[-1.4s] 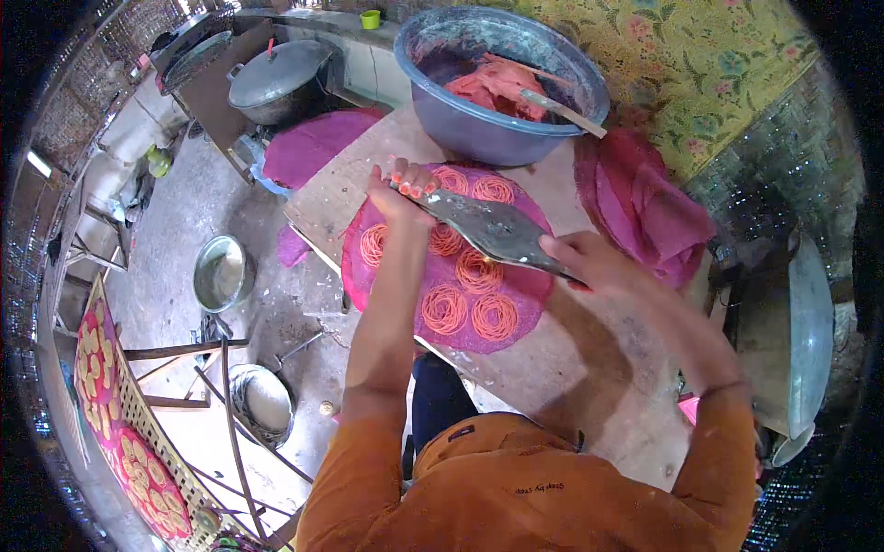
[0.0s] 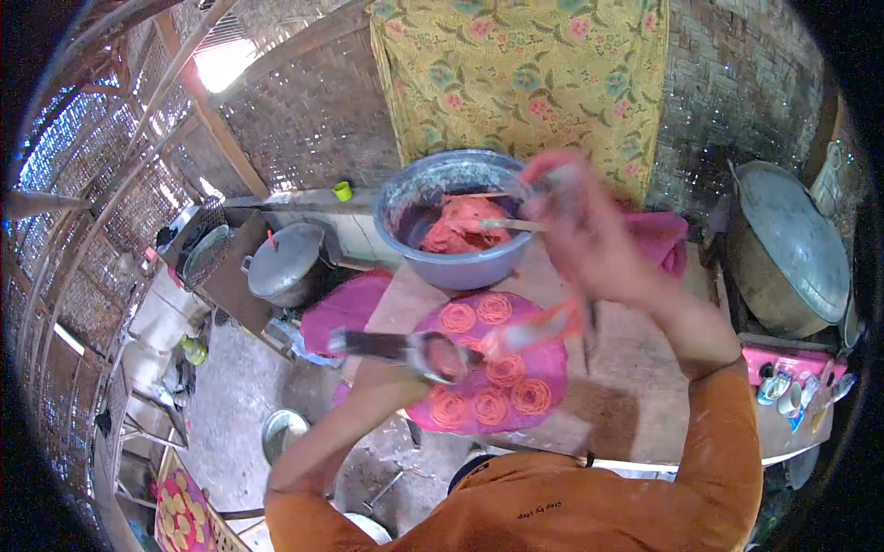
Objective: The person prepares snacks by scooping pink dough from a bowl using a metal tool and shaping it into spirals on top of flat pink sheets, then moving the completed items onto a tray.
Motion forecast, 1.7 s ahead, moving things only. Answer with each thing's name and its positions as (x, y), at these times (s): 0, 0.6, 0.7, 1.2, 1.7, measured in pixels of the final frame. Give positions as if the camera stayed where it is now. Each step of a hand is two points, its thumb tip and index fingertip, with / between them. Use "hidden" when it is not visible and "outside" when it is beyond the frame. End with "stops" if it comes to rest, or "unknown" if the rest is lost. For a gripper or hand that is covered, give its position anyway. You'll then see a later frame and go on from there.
metal dough press barrel with handles: (437, 357) (262, 282) (288, 278) (297, 258) (316, 253)
dough press plunger: (536, 328) (343, 269) (341, 289) (324, 301) (329, 305)
dough spatula with wooden handle: (500, 224) (497, 223) (487, 216) (418, 183) (358, 244)
left hand: (440, 368)/(438, 343) (281, 273)/(275, 267) (303, 277)/(293, 272) (316, 255)/(303, 245) (343, 239)/(344, 229)
right hand: (538, 202)/(537, 170) (508, 217)/(513, 205) (502, 218)/(504, 213) (453, 200)/(443, 188) (424, 292)/(397, 262)

